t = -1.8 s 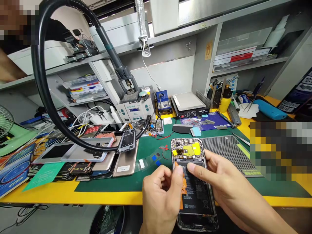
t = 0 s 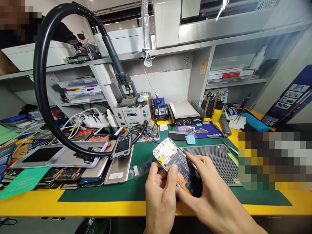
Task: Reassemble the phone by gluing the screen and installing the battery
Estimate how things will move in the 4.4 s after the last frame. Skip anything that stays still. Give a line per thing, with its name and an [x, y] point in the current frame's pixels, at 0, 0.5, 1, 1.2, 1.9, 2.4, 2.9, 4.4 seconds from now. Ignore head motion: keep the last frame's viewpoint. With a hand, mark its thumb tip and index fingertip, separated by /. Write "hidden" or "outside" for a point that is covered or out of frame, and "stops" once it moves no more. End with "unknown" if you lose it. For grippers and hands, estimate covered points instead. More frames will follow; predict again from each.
opened smartphone with exposed battery: [178, 170] [179, 170] [197, 165] [201, 169] [202, 170] [194, 172] [196, 174] [201, 174]
left hand: [175, 164]/[173, 164] [156, 168]/[176, 163] unknown
right hand: [178, 182]/[181, 156] [178, 176]/[181, 154] [214, 148]/[185, 159] [214, 148]/[183, 164] [210, 153]/[181, 166] [207, 155]/[180, 167] [208, 156]/[178, 171] [208, 157]/[177, 169]

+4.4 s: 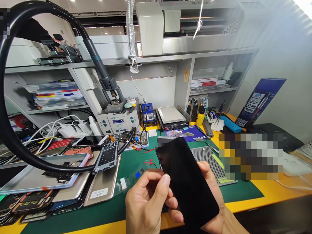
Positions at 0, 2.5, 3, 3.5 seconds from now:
opened smartphone with exposed battery: [188, 183] [178, 166] [184, 171] [184, 171]
phone back cover with grey inner side: [107, 156] [107, 156] [107, 156] [115, 164]
right hand: [195, 161]/[167, 177] [189, 178]/[180, 158] unknown

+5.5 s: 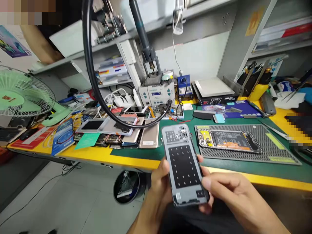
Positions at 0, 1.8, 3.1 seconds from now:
phone back cover with grey inner side: [184, 165] [177, 163] [177, 157]
left hand: [166, 162]/[200, 160] [165, 157]/[189, 148] [165, 151]/[188, 148]
right hand: [200, 181]/[206, 210] [202, 182]/[202, 204] [201, 180]/[197, 202]

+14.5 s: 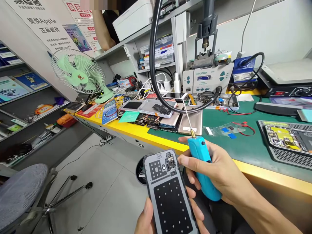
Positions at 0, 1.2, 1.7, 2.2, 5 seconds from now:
phone back cover with grey inner side: hidden hidden [151, 170] [106, 209] outside
blue rotary glue remover with metal rod: [204, 166] [203, 166] [199, 170] [144, 161] [130, 176]
right hand: [178, 155]/[178, 142] [182, 156]/[181, 144] [180, 156]/[181, 148] [124, 160]/[132, 142] [135, 195]/[131, 186]

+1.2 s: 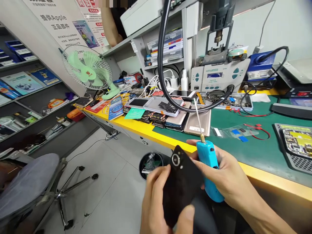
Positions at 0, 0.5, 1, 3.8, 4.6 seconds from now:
phone back cover with grey inner side: hidden [156, 169] [111, 203] [145, 231] outside
blue rotary glue remover with metal rod: [210, 169] [205, 172] [148, 159] [134, 173] [132, 168]
right hand: [187, 157]/[187, 144] [186, 157]/[187, 148] [129, 157]/[137, 139] [139, 192]/[135, 183] [135, 189]/[134, 181]

